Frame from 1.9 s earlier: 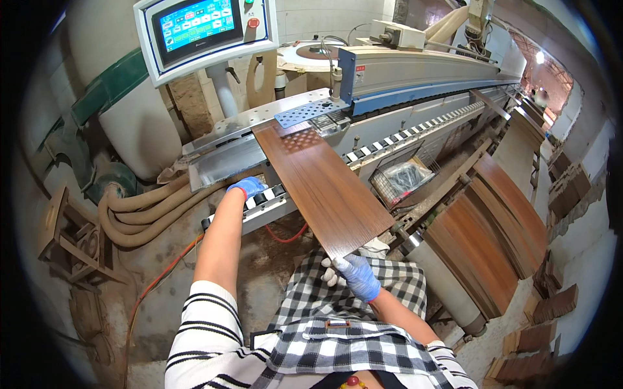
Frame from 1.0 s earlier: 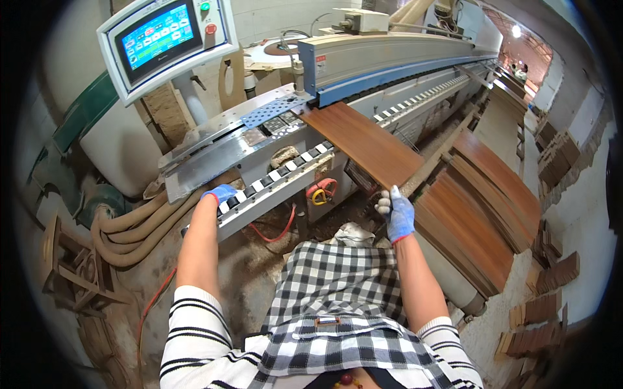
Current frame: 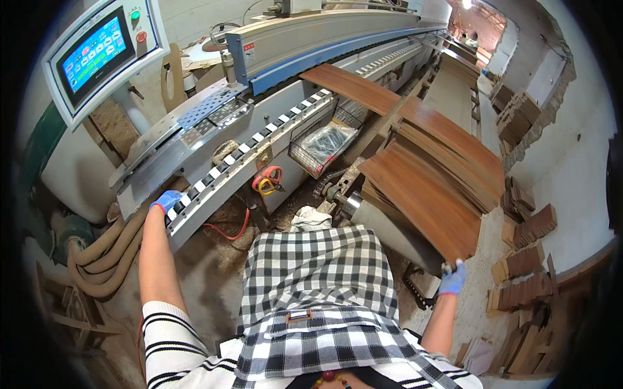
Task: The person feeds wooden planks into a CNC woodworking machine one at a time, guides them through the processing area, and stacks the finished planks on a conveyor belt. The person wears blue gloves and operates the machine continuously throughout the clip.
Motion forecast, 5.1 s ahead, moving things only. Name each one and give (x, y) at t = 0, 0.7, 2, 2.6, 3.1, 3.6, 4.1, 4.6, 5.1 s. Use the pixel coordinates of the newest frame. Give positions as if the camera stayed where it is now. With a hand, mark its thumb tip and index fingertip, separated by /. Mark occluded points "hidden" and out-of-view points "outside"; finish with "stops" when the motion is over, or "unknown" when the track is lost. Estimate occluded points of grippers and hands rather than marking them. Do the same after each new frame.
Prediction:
brown wooden plank: (428, 202) (313, 178) (202, 182) (262, 139) (347, 83) stops
brown wooden plank: hidden (422, 200) (422, 200) (422, 200) (422, 200) (428, 198) (423, 213) (306, 179) (179, 195)
left hand: (185, 195)/(185, 198) (194, 194)/(191, 197) (196, 193)/(193, 194) (197, 193)/(193, 195) (188, 195)/(188, 197) (186, 195)/(187, 196) (190, 194)/(191, 196) (195, 192)/(193, 196) (198, 193)/(194, 194)
right hand: (460, 261)/(459, 258) (391, 246)/(381, 240) (269, 245)/(261, 253) (325, 184)/(315, 193) (417, 211)/(420, 203) (473, 251)/(475, 251) (439, 272)/(436, 268) (385, 240)/(378, 234) (261, 252)/(255, 263)

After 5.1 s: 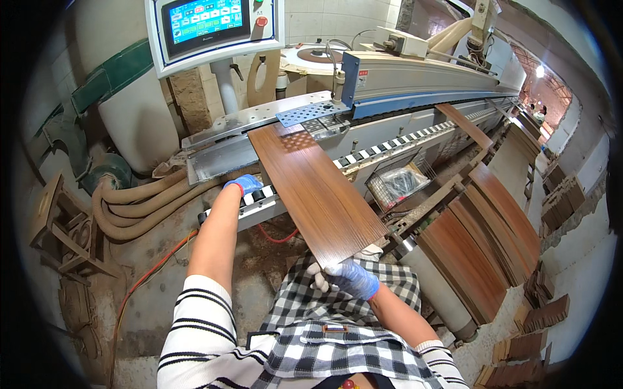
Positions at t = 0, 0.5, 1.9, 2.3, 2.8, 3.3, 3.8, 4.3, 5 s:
brown wooden plank: (313, 190) (314, 187) (468, 132) stops
brown wooden plank: (467, 263) (467, 263) (467, 263) (473, 257) (473, 267) (406, 211) (305, 192) (304, 190) (361, 171)
left hand: (264, 187)/(258, 187) (263, 186)/(258, 186) (251, 185)/(250, 187) (251, 184)/(250, 186) (254, 184)/(253, 186) (261, 186)/(256, 186) stops
right hand: (329, 263)/(314, 271) (326, 260)/(312, 270) (481, 299)/(487, 299) (488, 317)/(489, 316) (460, 329)/(461, 325) (437, 286)/(430, 279) (325, 270)/(309, 264) (314, 270)/(303, 274) (379, 232)/(366, 235)

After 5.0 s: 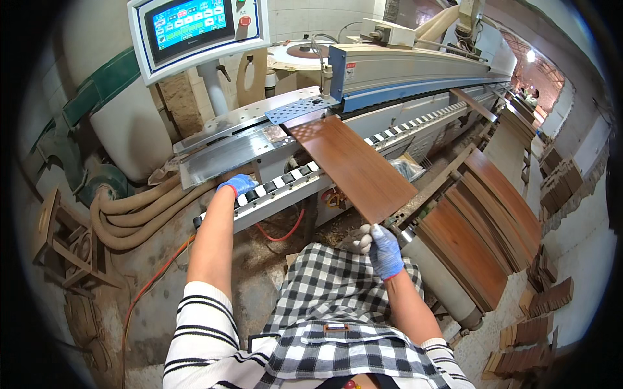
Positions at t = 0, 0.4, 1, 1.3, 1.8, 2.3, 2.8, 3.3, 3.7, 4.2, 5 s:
brown wooden plank: (350, 165) (390, 152) (448, 132) (448, 132) (448, 132) (448, 132) (448, 132) (448, 132) (448, 132) (448, 132) hidden
brown wooden plank: (467, 248) (467, 248) (466, 249) (467, 251) (464, 256) (369, 194) (281, 190) (300, 183) (339, 169) (385, 153) (457, 115)
right hand: (376, 225)/(364, 229) (412, 205)/(402, 207) (494, 302)/(495, 304) (487, 309)/(487, 309) (465, 315)/(462, 313) (417, 265)/(411, 259) (317, 269)/(306, 269) (323, 263)/(312, 265) (363, 237)/(351, 244) (411, 207)/(398, 211) (491, 300)/(494, 303)

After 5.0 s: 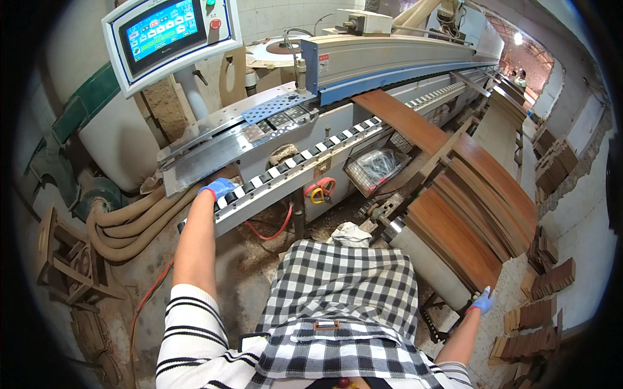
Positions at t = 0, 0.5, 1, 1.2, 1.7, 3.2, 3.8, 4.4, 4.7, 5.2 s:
brown wooden plank: (458, 236) (449, 248) (376, 197) (313, 187) (215, 195) (409, 109) stops
brown wooden plank: hidden hidden (455, 243) (455, 243) (455, 243) (455, 243) (457, 236) (450, 250) (397, 205) (256, 192)
right hand: (489, 286)/(493, 288) (456, 308)/(455, 304) (427, 272)/(422, 263) (379, 248)/(372, 240) (290, 268)/(281, 271) (434, 228)/(432, 223) (490, 287)/(491, 290) (460, 310)/(458, 307) (443, 281)/(438, 270) (318, 261)/(309, 262)

